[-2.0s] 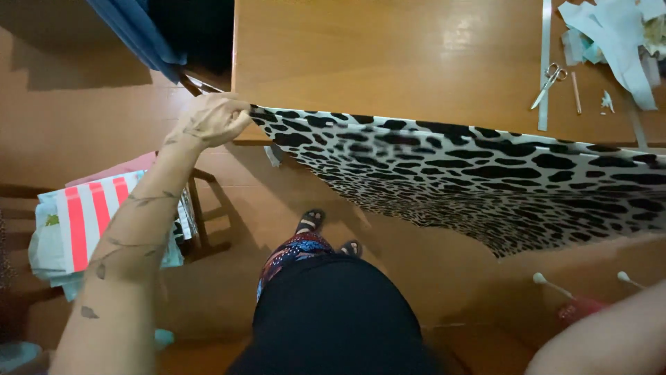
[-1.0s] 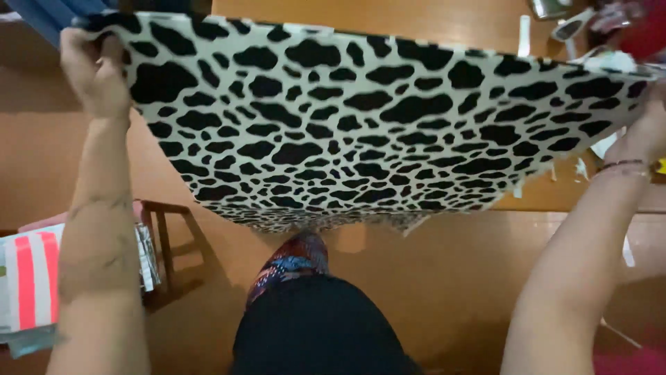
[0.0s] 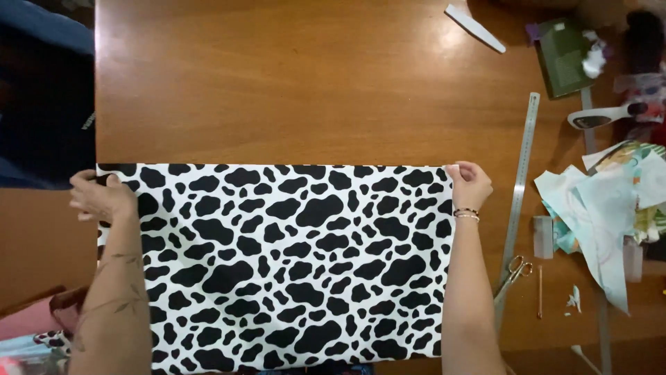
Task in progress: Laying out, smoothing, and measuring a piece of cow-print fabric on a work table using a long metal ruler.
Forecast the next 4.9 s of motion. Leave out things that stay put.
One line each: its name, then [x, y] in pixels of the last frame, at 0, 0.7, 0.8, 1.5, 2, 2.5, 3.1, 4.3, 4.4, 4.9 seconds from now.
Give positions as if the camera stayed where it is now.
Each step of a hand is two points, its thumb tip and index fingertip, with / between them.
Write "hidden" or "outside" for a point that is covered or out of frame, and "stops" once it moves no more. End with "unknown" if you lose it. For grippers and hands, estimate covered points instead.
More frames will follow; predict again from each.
black and white cow-print fabric: [291, 318] [279, 314] [282, 316] [323, 316] [323, 310] [312, 307] [314, 308] [313, 311] [313, 311] [309, 307]
left hand: [110, 177]/[95, 172] [417, 171]/[412, 170] [419, 170]/[414, 170] [423, 167]/[420, 169] [420, 165]/[421, 163] [422, 165]/[421, 167] [432, 178]/[431, 180] [421, 179]/[423, 175] [421, 182]/[422, 177] [420, 185]/[421, 181]
right hand: [449, 165]/[455, 164] [445, 164]/[454, 161] [445, 164]/[454, 161] [544, 289]/[552, 290] [517, 296]/[521, 301] [468, 222]/[470, 220] [422, 192]/[423, 191] [429, 194]/[427, 195] stops

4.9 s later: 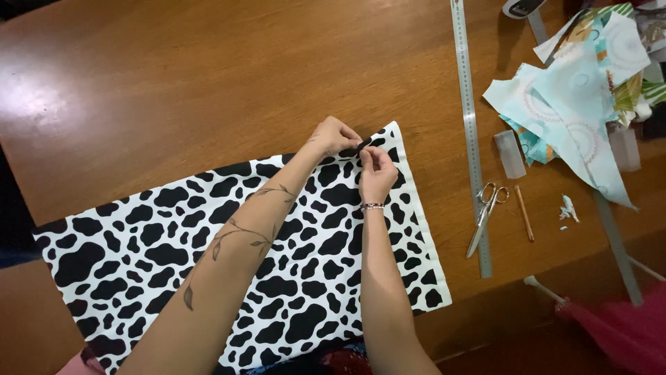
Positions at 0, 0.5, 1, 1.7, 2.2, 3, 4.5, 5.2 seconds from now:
black and white cow-print fabric: [276, 302] [275, 302] [266, 308] [239, 305] [224, 309] [218, 312] [214, 331] [210, 325]
left hand: [360, 143]/[362, 138] [357, 130]/[361, 126] [330, 152]/[330, 134] [106, 237]/[56, 232] [93, 227]/[31, 232] [101, 289]/[61, 294] outside [128, 316]/[94, 319]
right hand: [364, 147]/[366, 146] [364, 144]/[375, 153] [331, 159]/[342, 131] [314, 162]/[341, 129] [304, 167]/[336, 133] [251, 188]/[272, 164] [66, 295]/[41, 260] [65, 295]/[39, 259]

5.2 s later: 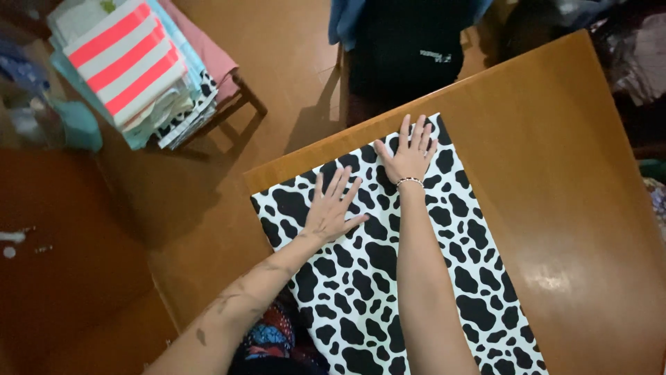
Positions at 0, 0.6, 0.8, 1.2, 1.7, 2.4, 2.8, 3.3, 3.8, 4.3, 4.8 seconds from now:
black and white cow-print fabric: [375, 302] [368, 315] [373, 314] [390, 326] [419, 308] [471, 274] [474, 273] [481, 277] [477, 282] [449, 271] [464, 266]
left hand: [370, 215]/[361, 179] [377, 261]/[377, 210] [381, 311]/[399, 266] [394, 320]/[412, 275] [437, 291]/[458, 254] [507, 260]/[527, 219] [482, 245]/[499, 209] [325, 177]/[329, 168] [314, 176]/[307, 178] [294, 170]/[293, 169] [299, 169]/[293, 165]
right hand: [374, 142]/[406, 117] [370, 142]/[419, 108] [415, 149]/[453, 130] [428, 374]/outside [459, 353]/[488, 361] [527, 320]/[557, 331] [525, 317]/[557, 329] [528, 321]/[559, 334] [526, 326]/[556, 336] [396, 272]/[422, 261] outside

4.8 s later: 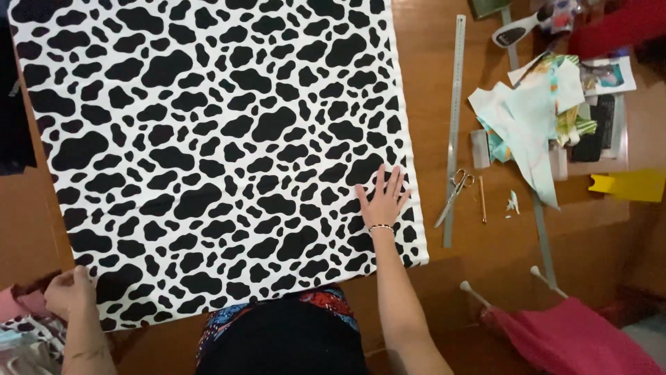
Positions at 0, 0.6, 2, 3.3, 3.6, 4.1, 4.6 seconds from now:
black and white cow-print fabric: [224, 130] [235, 130] [246, 129] [236, 205] [236, 203] [215, 197] [219, 193]
left hand: [78, 269]/[77, 272] [88, 273]/[88, 274] [102, 263]/[105, 262] [111, 323]/[108, 314] [188, 266]/[153, 256] [155, 315]/[111, 307] [158, 314]/[104, 314]
right hand: [357, 185]/[383, 165] [367, 178]/[391, 158] [359, 184]/[378, 164] [278, 245]/[311, 207] [278, 232]/[309, 209] [272, 237]/[305, 211] [277, 230]/[302, 206]

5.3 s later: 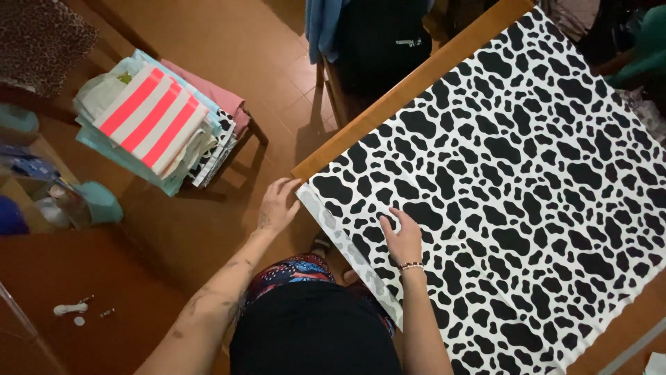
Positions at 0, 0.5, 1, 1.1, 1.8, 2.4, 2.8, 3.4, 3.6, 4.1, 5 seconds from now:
black and white cow-print fabric: [499, 196] [501, 197] [512, 206] [509, 208] [510, 208] [503, 211] [509, 210] [505, 207] [504, 213] [519, 212] [526, 190]
left hand: [296, 203]/[300, 180] [306, 183]/[320, 172] [306, 202]/[320, 178] [308, 209]/[320, 179] [398, 186]/[392, 147] [397, 184]/[391, 145] [399, 188]/[393, 147] [353, 233]/[378, 175] [333, 234]/[370, 191] [369, 205]/[369, 175] [515, 127]/[513, 95]
right hand: [381, 216]/[389, 208] [386, 249]/[412, 233] [409, 264]/[439, 257] [411, 265]/[440, 259] outside outside/[574, 363] [512, 282]/[531, 285] [451, 334]/[483, 346] [445, 341]/[477, 354] [481, 357]/[485, 356] [544, 169]/[566, 170]

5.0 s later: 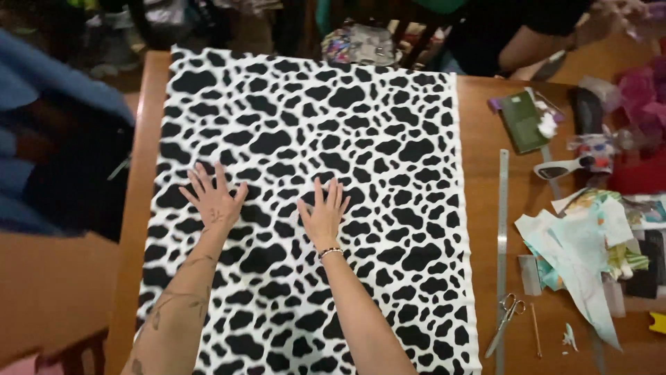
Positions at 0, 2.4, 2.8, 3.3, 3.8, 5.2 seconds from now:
black and white cow-print fabric: [307, 224] [305, 209] [304, 211] [299, 219] [299, 221] [315, 194]
right hand: [299, 199]/[317, 180] [398, 93]/[421, 80] [398, 93]/[421, 81] [392, 94]/[417, 83] [411, 95]/[414, 90] [415, 225]/[442, 211]

